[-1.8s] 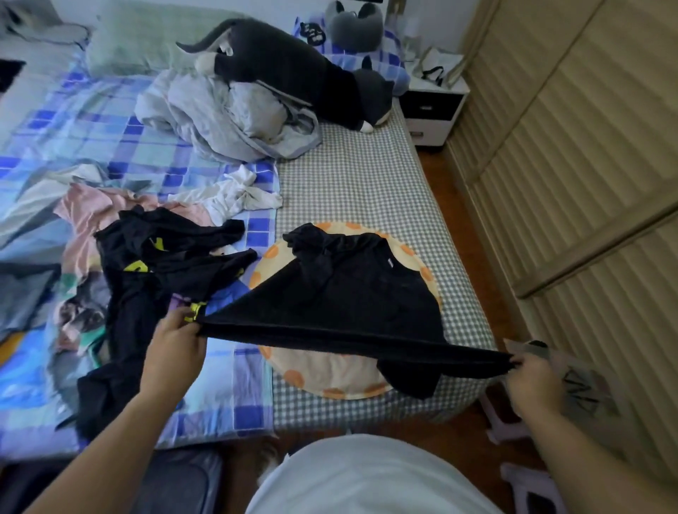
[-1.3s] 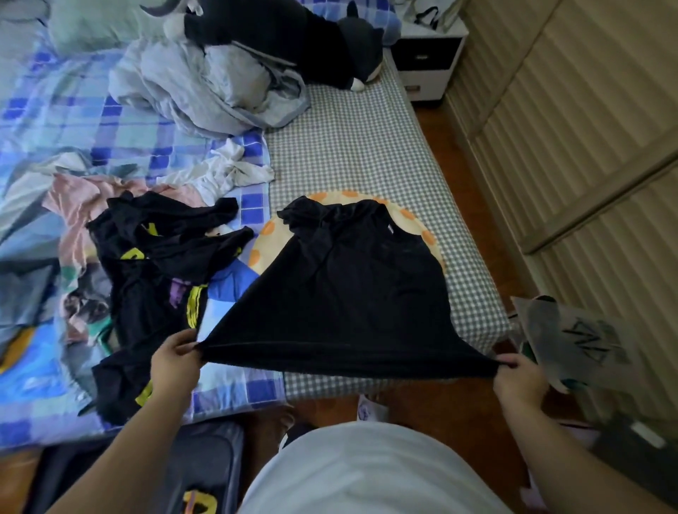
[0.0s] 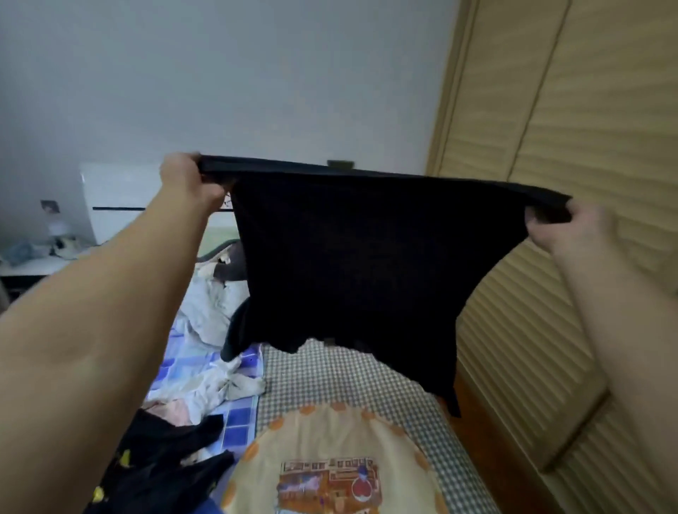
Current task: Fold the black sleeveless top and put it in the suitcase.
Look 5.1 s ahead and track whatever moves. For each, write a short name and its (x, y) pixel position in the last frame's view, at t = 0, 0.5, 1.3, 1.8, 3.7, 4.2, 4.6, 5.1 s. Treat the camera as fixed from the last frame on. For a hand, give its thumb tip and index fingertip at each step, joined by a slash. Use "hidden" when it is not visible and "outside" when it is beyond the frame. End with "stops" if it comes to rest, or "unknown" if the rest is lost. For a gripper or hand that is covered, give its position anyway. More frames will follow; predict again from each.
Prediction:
black T-shirt: (355, 260) (315, 357) outside (283, 502) (324, 451) (352, 238) (324, 412) (330, 482)
left hand: (206, 163)/(215, 155) (148, 350)/(145, 342) outside outside (116, 496)/(108, 470) (88, 224)/(84, 202) (139, 495)/(149, 482) outside
right hand: (562, 207)/(553, 201) (493, 392)/(488, 385) outside outside (407, 352)/(405, 358) unknown

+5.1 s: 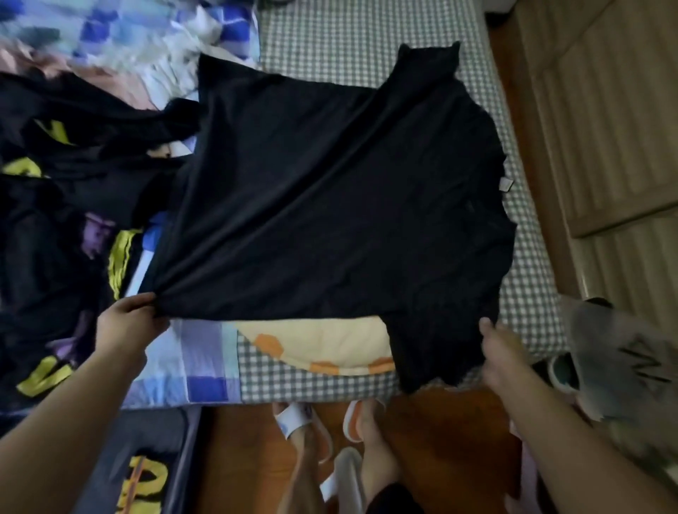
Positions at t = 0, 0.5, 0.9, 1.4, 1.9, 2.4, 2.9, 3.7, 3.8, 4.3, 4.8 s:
black T-shirt: (350, 207) (359, 235) (357, 230) (350, 206) (349, 194) (346, 207) (344, 197) (335, 189) (335, 188) (341, 198) (342, 204)
left hand: (153, 315)/(155, 299) (165, 364)/(164, 358) (206, 175)/(204, 183) (195, 89)/(191, 82) (302, 143)/(289, 121) (265, 106)/(266, 87) (250, 95)/(244, 96) (210, 90)/(206, 84) (219, 90)/(211, 76) (260, 112)/(244, 95) (237, 213)/(228, 188)
right hand: (482, 317)/(480, 320) (510, 360)/(536, 352) (399, 180)/(396, 164) (399, 126)/(400, 108) (364, 122)/(372, 98) (381, 123)/(380, 100) (405, 111)/(402, 104) (390, 99)/(387, 98) (393, 107)/(388, 96) (330, 116)/(340, 96) (316, 204)/(320, 179)

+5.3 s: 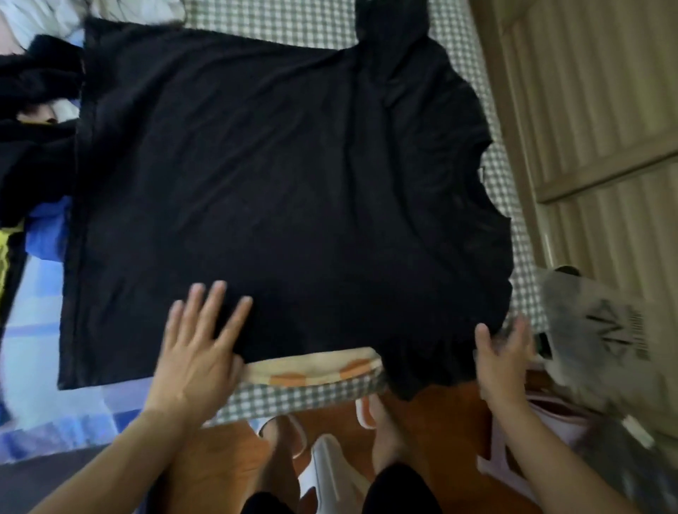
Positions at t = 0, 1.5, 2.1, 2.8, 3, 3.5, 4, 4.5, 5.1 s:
black T-shirt: (291, 201) (319, 222) (312, 172) (324, 170) (313, 177) (304, 179) (332, 194) (349, 204) (370, 210)
left hand: (236, 355)/(239, 300) (339, 237)/(322, 210) (274, 43)/(261, 47) (338, 104)/(329, 76) (262, 84)/(250, 54) (287, 154)/(278, 119) (312, 292)/(296, 253) (410, 347)/(404, 364) (402, 325)/(402, 312)
right hand: (479, 320)/(515, 313) (482, 112)/(498, 100) (438, 53)/(445, 59) (411, 103)/(426, 76) (327, 104)/(338, 81) (352, 174)/(356, 145) (404, 296)/(401, 263) (491, 337)/(496, 329) (526, 299)/(524, 280)

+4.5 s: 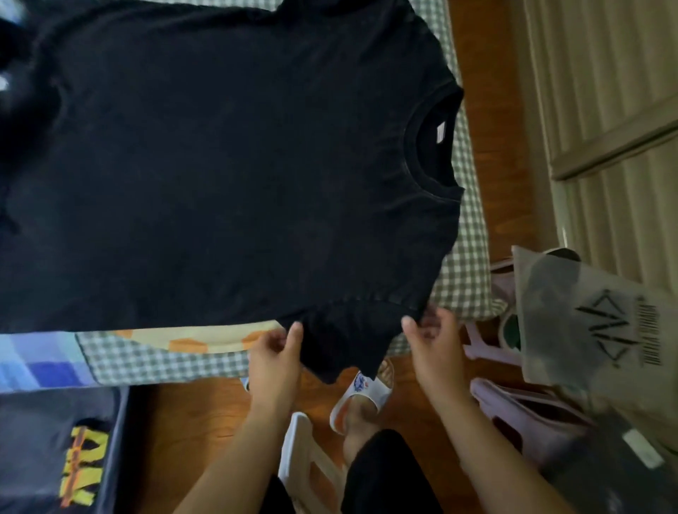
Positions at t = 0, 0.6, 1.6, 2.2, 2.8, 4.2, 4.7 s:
black T-shirt: (233, 164) (222, 164) (217, 167) (217, 166) (226, 160) (227, 164) (233, 243)
left hand: (300, 320)/(301, 339) (262, 292)/(269, 279) (283, 316)/(285, 318) (283, 302)/(283, 319) (277, 218)/(267, 232) (47, 325)/(53, 333) (3, 463)/(24, 438)
right hand: (406, 317)/(418, 309) (426, 272)/(433, 251) (401, 248)/(409, 236) (380, 214)/(393, 208) (415, 265)/(420, 262) (403, 287)/(400, 287) (457, 371)/(463, 371)

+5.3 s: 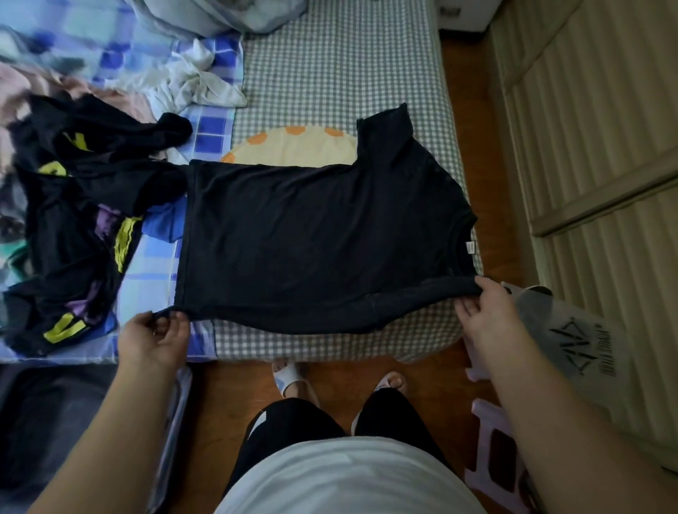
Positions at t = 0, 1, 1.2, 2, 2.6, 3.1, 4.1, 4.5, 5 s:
black T-shirt: (334, 244) (334, 230) (339, 233) (333, 228) (334, 270) (337, 279) (338, 236) (327, 225) (326, 226)
left hand: (157, 315)/(155, 318) (340, 235)/(342, 224) (348, 231)/(345, 226) (212, 260)/(209, 258) (194, 389)/(194, 383) (186, 417)/(187, 400) (161, 273)/(163, 271) (245, 253)/(232, 236) (200, 234)/(184, 240)
right hand: (470, 277)/(473, 281) (448, 236)/(456, 225) (441, 226)/(451, 220) (459, 238)/(458, 236) (480, 349)/(481, 353) (486, 380)/(489, 371) (492, 240)/(489, 246) (420, 232)/(426, 218) (363, 226)/(363, 214)

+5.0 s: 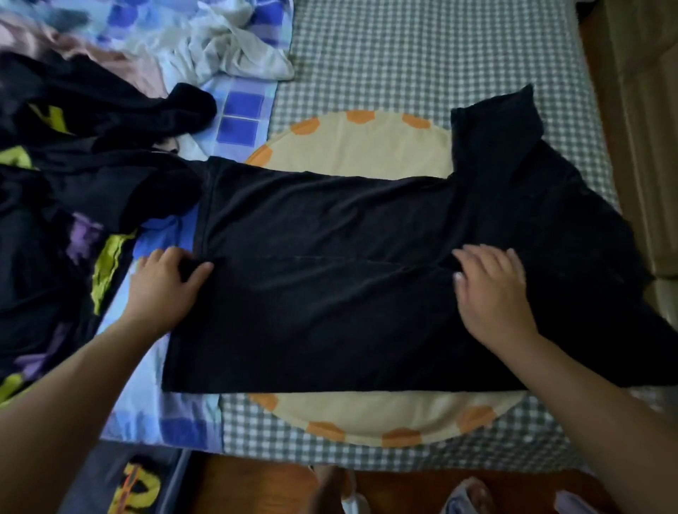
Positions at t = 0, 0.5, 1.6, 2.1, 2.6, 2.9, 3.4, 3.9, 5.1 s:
black T-shirt: (403, 270) (386, 272) (381, 273) (383, 288) (429, 295) (429, 291) (424, 294) (416, 283) (413, 295)
left hand: (211, 267)/(189, 273) (187, 281)/(176, 294) (393, 383)/(392, 346) (424, 425)/(433, 410) (267, 302)/(258, 286) (242, 292)/(228, 293) (196, 331)/(192, 316) (194, 291)/(180, 285) (360, 280)/(347, 267)
right hand: (463, 274)/(462, 254) (419, 284)/(434, 261) (623, 338)/(654, 340) outside (468, 307)/(467, 280) (490, 302)/(488, 294) (456, 324)/(454, 317) (437, 304)/(435, 281) (595, 226)/(592, 226)

